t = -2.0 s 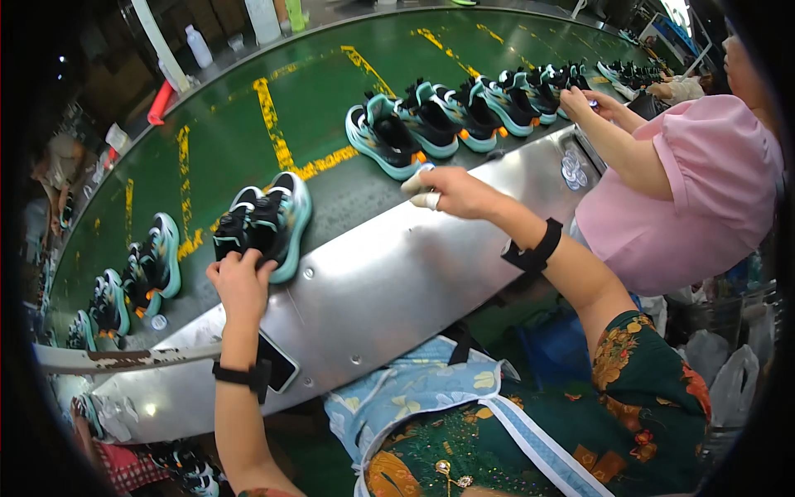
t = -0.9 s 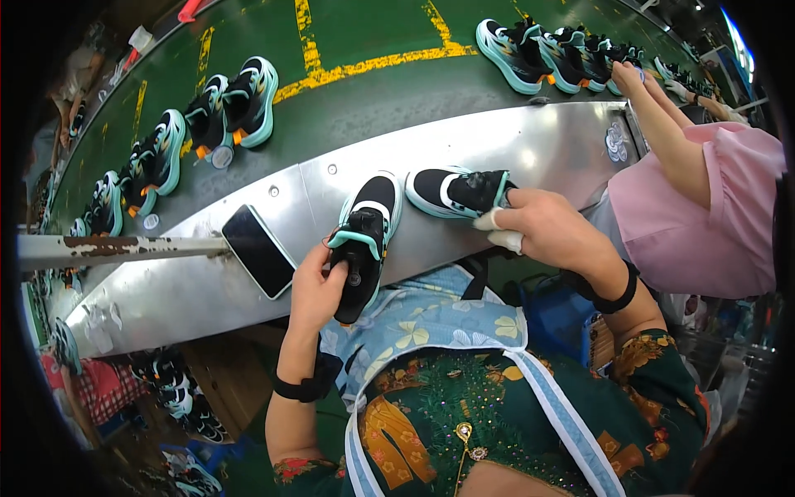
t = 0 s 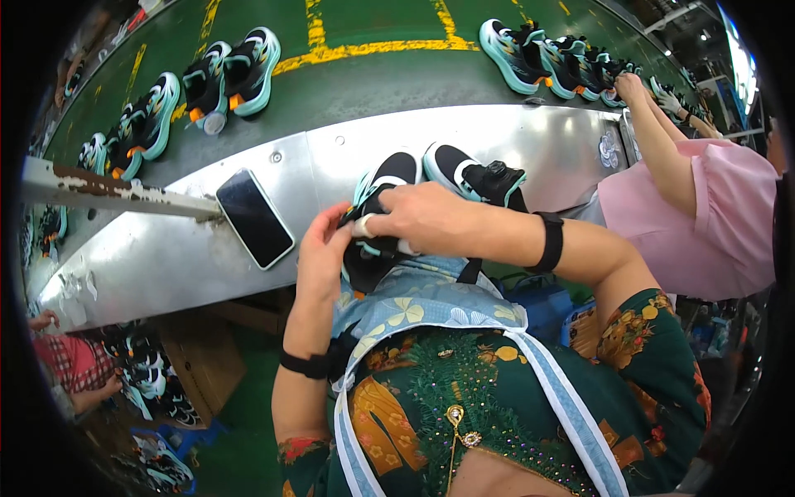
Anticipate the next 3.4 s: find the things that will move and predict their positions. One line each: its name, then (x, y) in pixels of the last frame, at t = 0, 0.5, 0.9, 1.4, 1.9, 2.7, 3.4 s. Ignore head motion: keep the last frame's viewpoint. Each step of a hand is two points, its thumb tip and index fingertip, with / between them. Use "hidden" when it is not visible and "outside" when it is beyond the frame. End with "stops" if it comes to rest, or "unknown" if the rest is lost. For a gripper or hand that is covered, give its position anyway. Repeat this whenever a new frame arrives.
black and mint sneaker: (376, 220) (393, 224) (396, 215) (405, 233) (382, 227) (381, 227) (389, 228)
left hand: (350, 228)/(348, 207) (370, 260)/(379, 275) (382, 261)/(392, 273) (393, 277)/(404, 282) (381, 262)/(393, 267) stops
right hand: (402, 244)/(371, 234) (413, 266)/(363, 238) (403, 260)/(379, 233) (412, 262)/(398, 239) (396, 244)/(373, 215) (390, 248)/(383, 223) (392, 254)/(382, 238)

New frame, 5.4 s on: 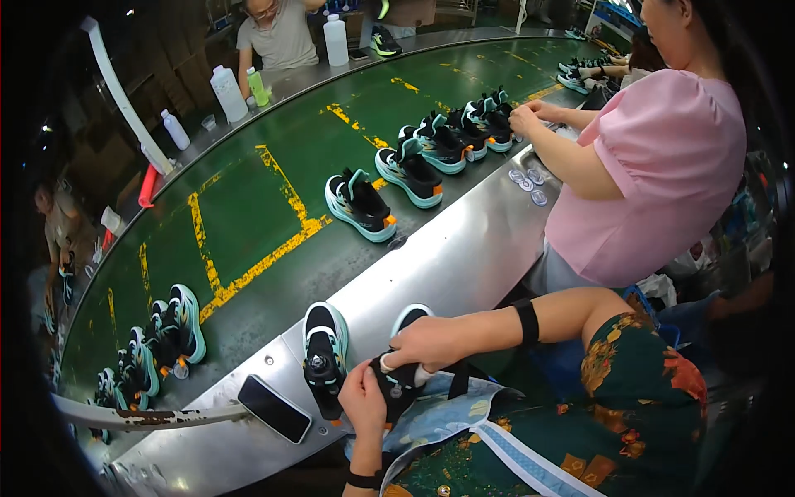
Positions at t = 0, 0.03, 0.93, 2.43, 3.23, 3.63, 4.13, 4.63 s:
left hand: (372, 371)/(373, 366) (371, 369)/(373, 363) (412, 387)/(421, 399) (414, 379)/(424, 390) (415, 382)/(421, 361) (425, 370)/(424, 356) (416, 379)/(416, 368) (364, 372)/(368, 379)
right hand: (419, 379)/(388, 363) (427, 380)/(395, 365) (412, 378)/(406, 363) (410, 367)/(398, 351) (437, 365)/(423, 332) (438, 364)/(417, 336) (430, 370)/(415, 349) (416, 374)/(401, 344)

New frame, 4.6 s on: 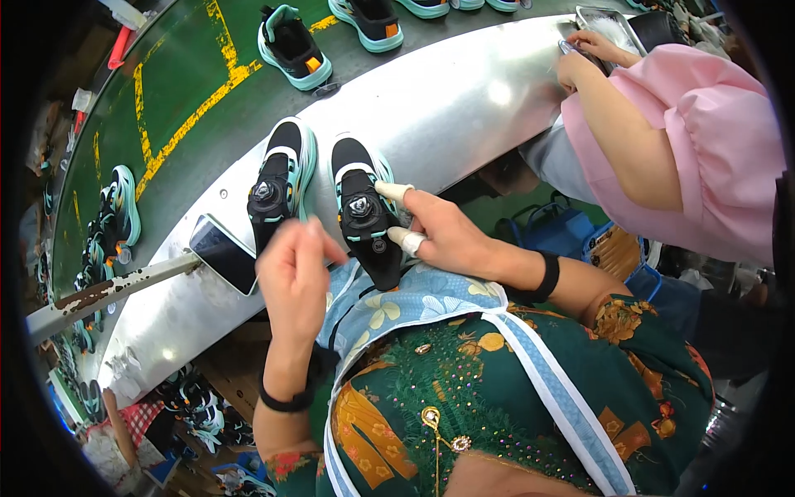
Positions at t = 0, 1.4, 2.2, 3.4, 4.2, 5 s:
black and mint sneaker: (365, 209) (381, 192) (385, 203) (137, 176) stops
black and mint sneaker: (294, 47) (294, 47) (294, 47) (181, 99) (261, 220) (261, 220)
black and mint sneaker: (368, 19) (368, 19) (368, 19) (225, 46) (217, 300) (294, 255)
left hand: (318, 224)/(325, 234) (365, 227)/(384, 236) (369, 250)/(392, 255) (159, 148)/(153, 145) (297, 387)/(279, 380) (271, 265)/(268, 262)
right hand: (397, 232)/(381, 182) (358, 223)/(351, 201) (411, 237)/(359, 206) (204, 93)/(211, 68) (321, 414)/(297, 391) (320, 250)/(278, 255)

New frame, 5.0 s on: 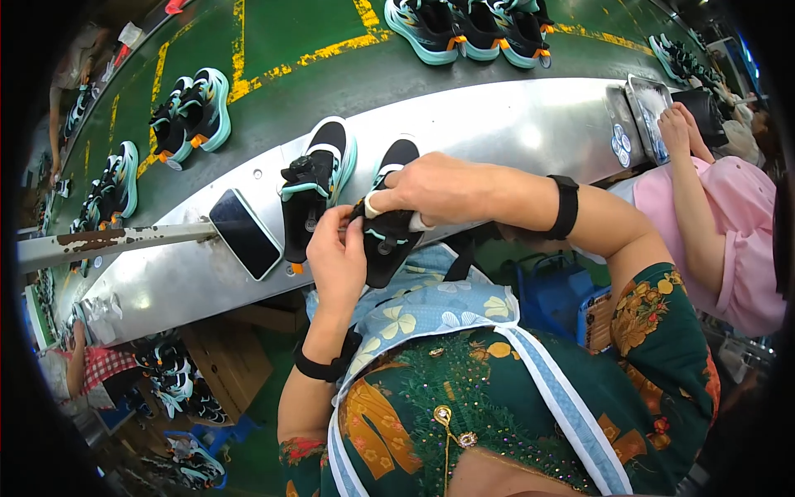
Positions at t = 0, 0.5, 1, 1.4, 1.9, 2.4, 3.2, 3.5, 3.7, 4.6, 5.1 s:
black and mint sneaker: (316, 186) (316, 186) (329, 197) (346, 188) (351, 194) (355, 215) (408, 181) stops
black and mint sneaker: (393, 214) (393, 210) (409, 238) (409, 238) (409, 238) (421, 218) (446, 190) (447, 190) (449, 193) (454, 184) (440, 182)
left hand: (357, 221)/(352, 217) (387, 241)/(394, 258) (284, 210)/(287, 215) (317, 219)/(317, 222) (355, 235)/(350, 248) (330, 219)/(333, 214) (412, 200)/(422, 184) (413, 204)/(425, 179) (405, 204)/(418, 179) (433, 214)/(442, 219) (435, 205)/(451, 214)
right hand: (416, 217)/(375, 211) (412, 229)/(394, 203) (330, 207)/(292, 186) (344, 204)/(317, 179) (361, 225)/(332, 197) (436, 221)/(409, 197) (443, 205)/(443, 180) (443, 203)/(458, 183) (448, 208)/(454, 184) (460, 184)/(452, 163) (438, 200)/(430, 186)

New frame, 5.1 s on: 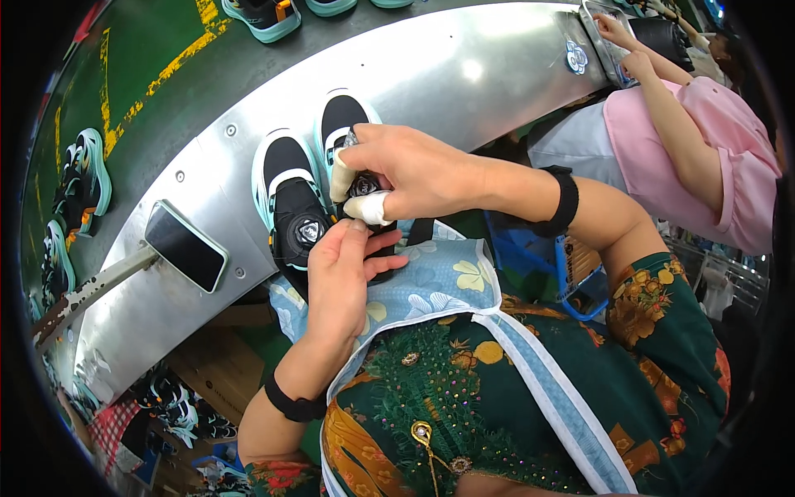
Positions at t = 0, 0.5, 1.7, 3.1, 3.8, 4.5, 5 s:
black and mint sneaker: (294, 209) (294, 209) (278, 253) (62, 172) (69, 185) stops
black and mint sneaker: (358, 176) (350, 191) (329, 232) (94, 134) (93, 145) stops
black and mint sneaker: (262, 15) (262, 15) (262, 15) (262, 15) (184, 170) (201, 202) (201, 202)
black and mint sneaker: (328, 6) (328, 6) (328, 6) (328, 6) (286, 156) (301, 244) (300, 242)
left hand: (357, 214)/(384, 215) (341, 223)/(370, 223) (272, 296)/(262, 248) unknown
right hand: (358, 207)/(342, 189) (395, 201)/(338, 182) (246, 181)/(218, 164) (258, 30)/outside (352, 291)/(336, 248) (331, 254)/(280, 266) (329, 262)/(285, 248)

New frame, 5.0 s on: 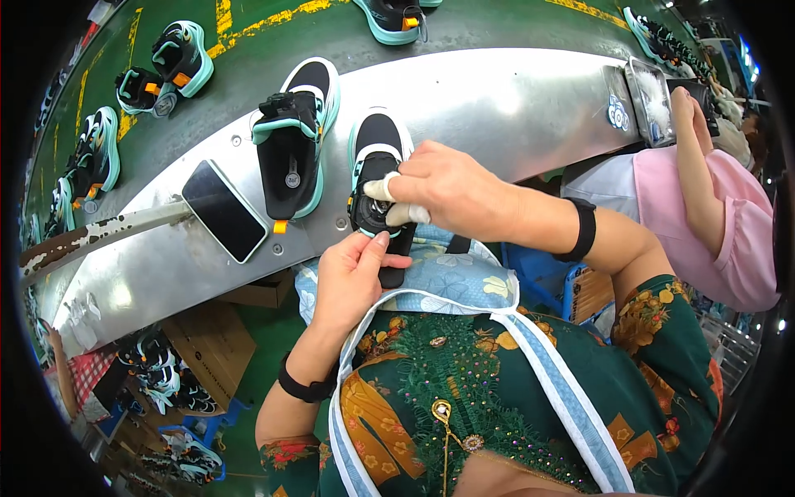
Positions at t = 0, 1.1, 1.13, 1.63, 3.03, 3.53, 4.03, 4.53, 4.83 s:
black and mint sneaker: (294, 139) (326, 190) (327, 189) (342, 200) (375, 177) (372, 176) (349, 178) stops
black and mint sneaker: (380, 193) (398, 216) (398, 216) (410, 200) (449, 168) (450, 166) (429, 168) (416, 169) (417, 172)
left hand: (386, 233)/(396, 248) (320, 215)/(327, 234) (320, 217)/(326, 233) (306, 214)/(314, 201) (388, 190)/(402, 149) (387, 182)/(396, 150) (406, 200)/(421, 205) (393, 201)/(414, 198) (395, 201)/(416, 197)
right hand: (401, 213)/(372, 191) (342, 198)/(312, 174) (340, 197)/(313, 172) (403, 218)/(400, 188) (442, 189)/(448, 165) (450, 178)/(449, 148) (441, 163)/(426, 139) (410, 191)/(404, 176) (421, 195)/(403, 173)

